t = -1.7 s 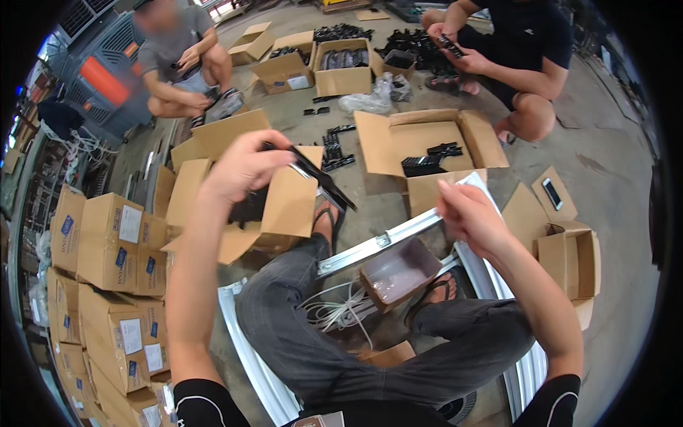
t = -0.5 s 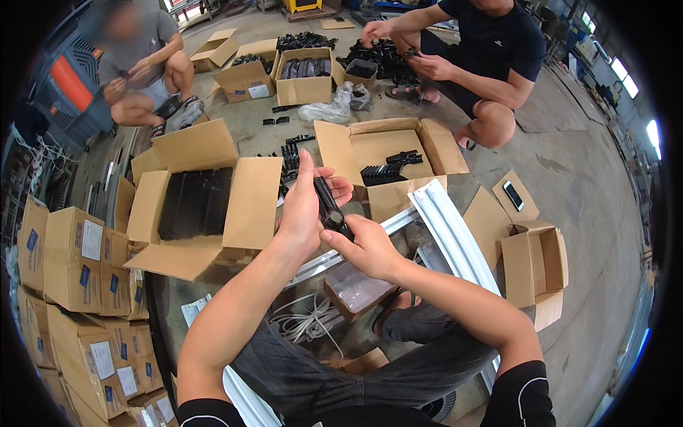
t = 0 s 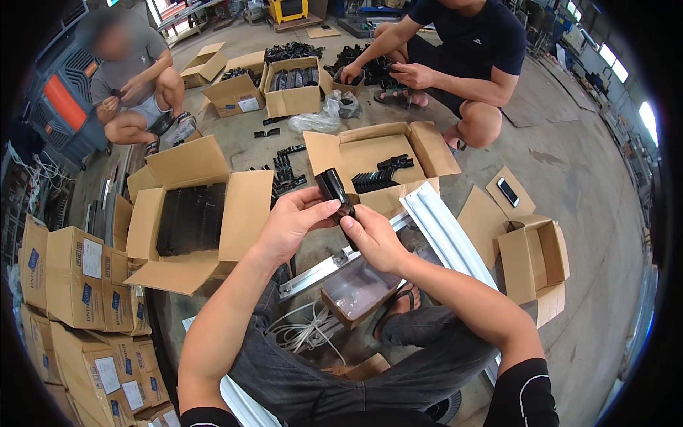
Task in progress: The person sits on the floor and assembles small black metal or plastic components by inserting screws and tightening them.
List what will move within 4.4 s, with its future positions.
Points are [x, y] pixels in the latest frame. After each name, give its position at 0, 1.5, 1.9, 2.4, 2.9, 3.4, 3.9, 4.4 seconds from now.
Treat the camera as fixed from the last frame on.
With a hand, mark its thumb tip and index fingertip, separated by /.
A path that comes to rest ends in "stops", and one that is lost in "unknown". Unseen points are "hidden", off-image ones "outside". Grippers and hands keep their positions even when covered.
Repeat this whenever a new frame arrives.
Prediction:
black metal bracket: [341, 203] [335, 211] [334, 213] [339, 210] [341, 222] [357, 215] [326, 178] [284, 197]
left hand: [333, 202]/[340, 196] [336, 201]/[334, 198] [340, 202]/[333, 201] [337, 200]/[342, 206] [327, 207]/[347, 207] [339, 204]/[357, 200] [317, 159]/[336, 169] [279, 181]/[293, 206]
right hand: [340, 224]/[351, 226] [326, 241]/[346, 233] [332, 244]/[351, 239] [334, 235]/[354, 236] [371, 193]/[368, 210] [398, 184]/[371, 193] [415, 161]/[402, 181] [379, 135]/[383, 145]

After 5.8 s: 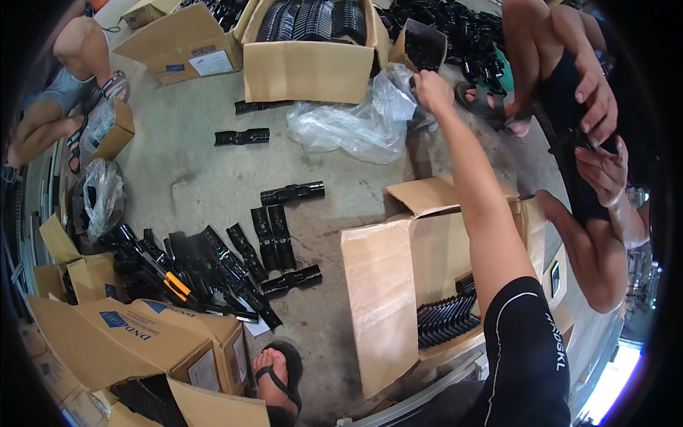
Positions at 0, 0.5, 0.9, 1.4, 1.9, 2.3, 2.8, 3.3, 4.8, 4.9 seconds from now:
small cardboard box of screws: [420, 48] [442, 111] [441, 137] [431, 134] [421, 122] stops
clear plastic bag: [350, 126] [350, 126] [350, 126] [350, 126] [350, 126] [308, 166] [323, 186] [297, 203] [332, 362] [322, 366]
right hand: [416, 75]/[421, 80] [418, 148]/[418, 150] [402, 163]/[400, 164] [417, 128]/[423, 134] [366, 140]/[385, 139] [376, 167]/[370, 156] [406, 181]/[396, 173] [348, 163]/[350, 151] [357, 331]/[355, 317] [354, 337]/[353, 319]

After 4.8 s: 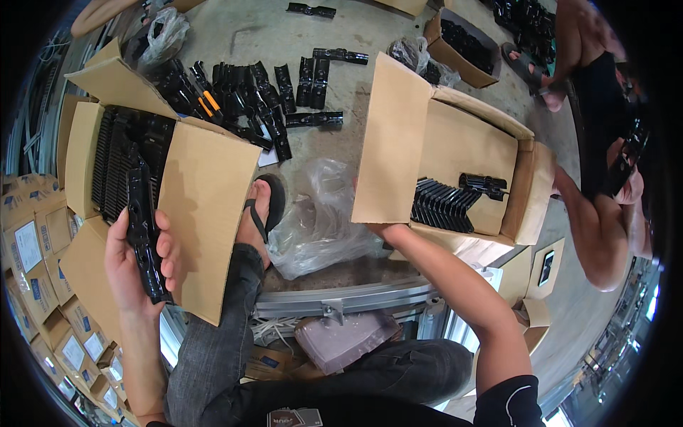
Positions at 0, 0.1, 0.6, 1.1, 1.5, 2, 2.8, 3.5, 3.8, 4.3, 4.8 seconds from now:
black metal bracket: [146, 232] [144, 235] [149, 235] [148, 245] [142, 239] [146, 226] [147, 238] [146, 249] [145, 246] [147, 249] [146, 251]
left hand: [123, 210]/[160, 219] [121, 213]/[157, 221] [129, 212]/[164, 223] [126, 221]/[159, 232] [127, 228]/[158, 242] [129, 218]/[162, 229] [128, 218]/[162, 230] [127, 234]/[157, 241] [127, 232]/[159, 240] [127, 233]/[159, 241] [123, 237]/[160, 241]
right hand: [354, 194]/[357, 181] [351, 193]/[356, 174] [332, 209]/[336, 203] [458, 38]/[452, 44] [438, 36]/[455, 27] [437, 40]/[455, 26] [437, 41]/[456, 30] [440, 42]/[450, 31] [440, 44]/[450, 31] [437, 45]/[443, 32] [438, 48]/[442, 36]

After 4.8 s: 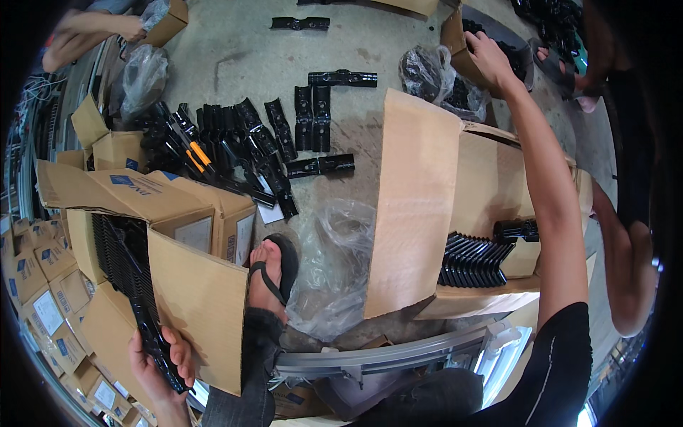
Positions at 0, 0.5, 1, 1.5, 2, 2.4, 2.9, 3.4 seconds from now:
black metal bracket: [157, 344] [158, 345] [157, 344] [159, 344] [159, 336] [164, 332] [248, 346] [236, 348]
handful of black screws: hidden hidden hidden hidden [522, 58] [531, 116] [321, 315] [328, 269]
left hand: [132, 328]/[168, 335] [132, 327]/[166, 334] [133, 325]/[165, 334] [133, 325]/[169, 334] [134, 317]/[169, 330] [141, 311]/[177, 323] [233, 318]/[271, 348] [217, 320]/[257, 349]
right hand: [461, 51]/[463, 35] [459, 53]/[459, 42] [460, 47]/[459, 43] [465, 52]/[466, 50] [522, 44]/[522, 42] [537, 99]/[527, 89] [317, 305]/[315, 294] [338, 265]/[337, 258]

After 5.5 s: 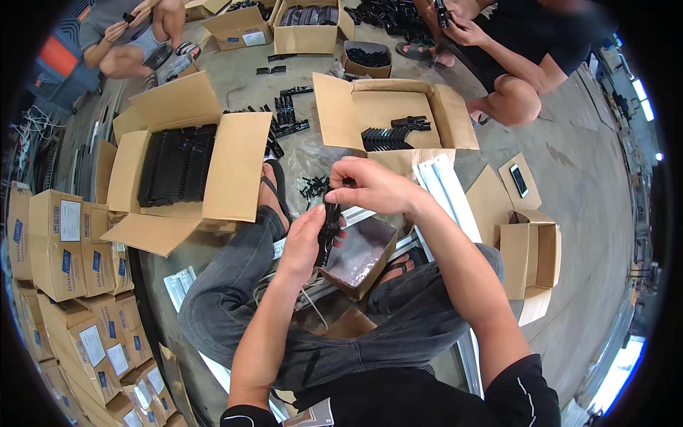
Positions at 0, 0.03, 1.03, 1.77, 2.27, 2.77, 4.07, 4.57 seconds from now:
black metal bracket: [329, 228] [329, 229] [341, 228] [323, 215] [317, 211] [327, 213] [328, 217] [320, 217]
left hand: [319, 206]/[339, 211] [320, 206]/[339, 211] [337, 214]/[351, 211] [308, 201]/[329, 197] [303, 198]/[323, 189] [323, 203]/[326, 194] [327, 205]/[327, 198] [319, 204]/[326, 200]
right hand: [332, 200]/[344, 189] [333, 200]/[344, 189] [344, 198]/[348, 191] [342, 166]/[332, 159] [329, 190]/[325, 189] [332, 195]/[334, 195] [337, 197]/[340, 199] [330, 202]/[330, 201]

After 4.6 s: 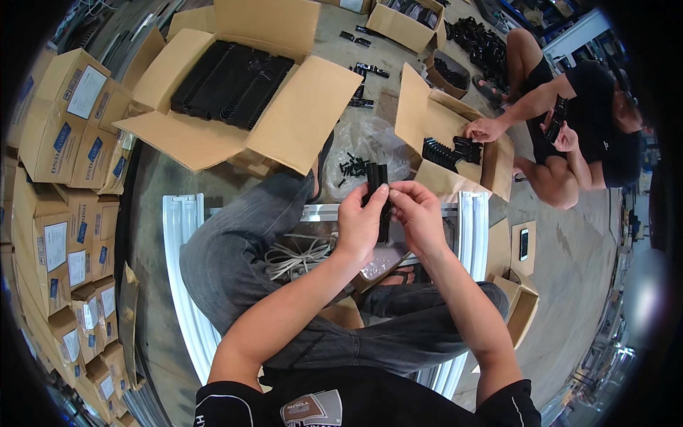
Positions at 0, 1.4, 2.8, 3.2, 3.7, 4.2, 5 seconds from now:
left hand: [386, 188]/[390, 187] [369, 172]/[384, 183] [366, 176]/[379, 183] [371, 177]/[382, 186] [370, 174]/[384, 189] [368, 176]/[383, 192] [360, 174]/[372, 180]
right hand: [395, 190]/[394, 190] [392, 192]/[389, 192] [394, 193]/[392, 193] [392, 192]/[395, 191] [389, 192]/[387, 193] [385, 192]/[385, 194] [374, 203]/[375, 189]

